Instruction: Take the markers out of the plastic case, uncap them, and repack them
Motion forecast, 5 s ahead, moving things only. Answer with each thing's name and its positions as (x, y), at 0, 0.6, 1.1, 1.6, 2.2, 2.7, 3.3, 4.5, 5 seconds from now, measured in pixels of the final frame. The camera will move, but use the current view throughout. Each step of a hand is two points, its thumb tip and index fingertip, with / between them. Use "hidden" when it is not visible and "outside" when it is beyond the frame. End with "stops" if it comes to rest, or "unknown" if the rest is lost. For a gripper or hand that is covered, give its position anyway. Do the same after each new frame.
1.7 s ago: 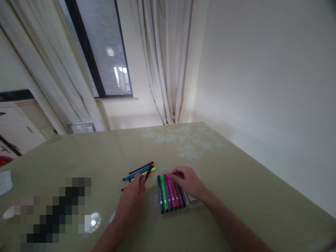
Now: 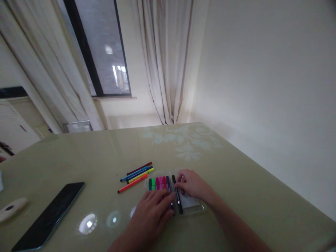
clear plastic marker case: (175, 194) (175, 194) (175, 194) (175, 194) (170, 196) (169, 197) stops
orange marker: (132, 184) (134, 182) (163, 180) (181, 177) (175, 194) stops
yellow marker: (141, 176) (141, 176) (141, 176) (141, 176) (141, 176) (140, 175) (138, 178) (180, 190) (179, 191)
left hand: (166, 204)/(173, 194) (136, 181)/(137, 184) (162, 187)/(165, 184) (172, 223)/(178, 194) (168, 213)/(180, 200) (135, 180)/(137, 178) (132, 181)/(133, 183) (169, 212)/(183, 199) (166, 213)/(184, 202)
right hand: (176, 184)/(178, 185) (173, 175)/(174, 178) (166, 172)/(166, 178) (177, 167)/(175, 167) (173, 184)/(176, 181) (173, 176)/(177, 178) (172, 176)/(174, 179) (173, 184)/(175, 181) (176, 185)/(178, 183)

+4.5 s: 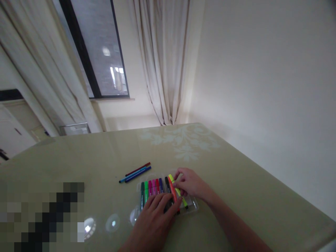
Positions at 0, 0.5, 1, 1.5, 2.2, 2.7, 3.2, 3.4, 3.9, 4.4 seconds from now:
dark blue marker: (138, 175) (138, 175) (138, 175) (138, 175) (154, 176) (179, 172) (177, 194) stops
light blue marker: (133, 175) (133, 175) (133, 175) (133, 175) (133, 175) (133, 175) (133, 175) (133, 175) (133, 174) (153, 178)
left hand: (169, 214)/(183, 201) (166, 215)/(183, 203) (168, 217)/(183, 205) (131, 182)/(133, 180) (146, 183)/(145, 182) (174, 218)/(179, 197) (168, 214)/(181, 200) (169, 214)/(181, 199) (132, 181)/(134, 174) (146, 182)/(149, 185)
right hand: (172, 185)/(175, 182) (175, 186)/(177, 184) (175, 187)/(178, 186) (172, 180)/(176, 183) (166, 179)/(167, 182) (176, 167)/(176, 170) (174, 186)/(175, 184) (176, 187)/(178, 186) (174, 180)/(177, 182) (162, 181)/(162, 182)

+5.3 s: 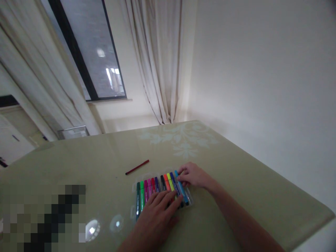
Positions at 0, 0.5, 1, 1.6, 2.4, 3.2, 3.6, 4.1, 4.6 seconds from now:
clear plastic marker case: (162, 197) (162, 197) (162, 197) (162, 197) (162, 197) (161, 197) (161, 195) (157, 189) (155, 183)
dark red marker: (138, 167) (138, 167) (138, 167) (160, 175) (170, 178) (191, 198) (191, 199) (191, 199) hidden
left hand: (174, 216)/(184, 198) (178, 220)/(184, 199) (133, 179)/(137, 170) (152, 181)/(153, 181) (168, 191)/(170, 186) (180, 214)/(190, 198) (165, 197)/(165, 184) (128, 178)/(133, 170) (157, 189)/(155, 174)
right hand: (177, 179)/(176, 177) (177, 181)/(179, 180) (174, 174)/(176, 176) (163, 172)/(161, 174) (169, 170)/(169, 169) (177, 182)/(182, 180) (174, 173)/(184, 180) (172, 163)/(173, 174) (159, 188)/(150, 181)

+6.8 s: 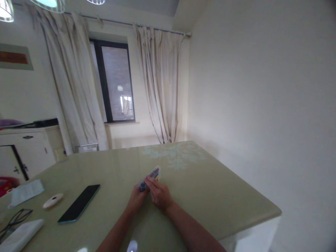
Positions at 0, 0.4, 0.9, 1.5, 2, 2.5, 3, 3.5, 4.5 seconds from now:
clear plastic marker case: (150, 181) (150, 181) (149, 182) (150, 181) (160, 188) (159, 186) (162, 187) (166, 184) (190, 172)
left hand: (152, 185)/(153, 181) (152, 185)/(153, 180) (153, 184)/(153, 180) (152, 185)/(153, 180) (162, 204)/(158, 181) (160, 197)/(155, 181) (162, 198)/(157, 189) (160, 190)/(150, 198) (153, 180)/(145, 190)
right hand: (151, 189)/(144, 178) (151, 189)/(144, 178) (159, 181)/(155, 167) (160, 183)/(154, 169) (173, 174)/(172, 171) (166, 172)/(164, 175) (153, 173)/(155, 176) (155, 177)/(157, 178) (177, 169)/(175, 167)

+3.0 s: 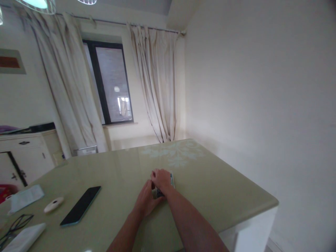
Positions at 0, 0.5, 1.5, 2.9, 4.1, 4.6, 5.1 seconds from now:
clear plastic marker case: (163, 185) (166, 182) (190, 169) (187, 171) (156, 182) (159, 188) (156, 185)
left hand: (163, 196)/(158, 187) (161, 189)/(152, 197) (154, 179)/(146, 189) (154, 184)/(147, 195) (152, 186)/(156, 181) (160, 194)/(162, 183) (152, 184)/(155, 183)
right hand: (154, 172)/(155, 175) (155, 176)/(158, 177) (177, 167)/(175, 165) (188, 163)/(193, 158) (158, 184)/(157, 175) (161, 176)/(161, 181) (165, 173)/(164, 170)

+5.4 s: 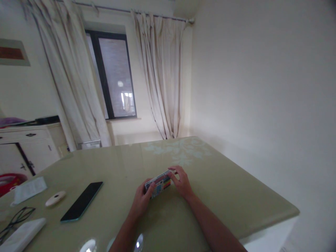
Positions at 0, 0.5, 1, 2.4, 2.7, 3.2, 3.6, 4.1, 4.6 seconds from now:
clear plastic marker case: (160, 184) (160, 184) (159, 185) (164, 185) (171, 187) (176, 187) stops
dark green marker: hidden hidden hidden (152, 186) (152, 186) (152, 186) (158, 191) (158, 189) (163, 184)
left hand: (155, 183)/(158, 181) (155, 182)/(158, 181) (156, 183)/(158, 180) (148, 179)/(150, 176) (151, 183)/(152, 181) (161, 192)/(160, 186) (166, 201)/(163, 189) (167, 202)/(161, 182) (167, 202)/(163, 191)
right hand: (169, 172)/(168, 169) (169, 172)/(168, 169) (169, 173)/(165, 170) (178, 167)/(177, 164) (190, 164)/(188, 163) (162, 175)/(159, 176) (159, 177)/(159, 179) (159, 173)/(160, 174) (163, 170)/(164, 172)

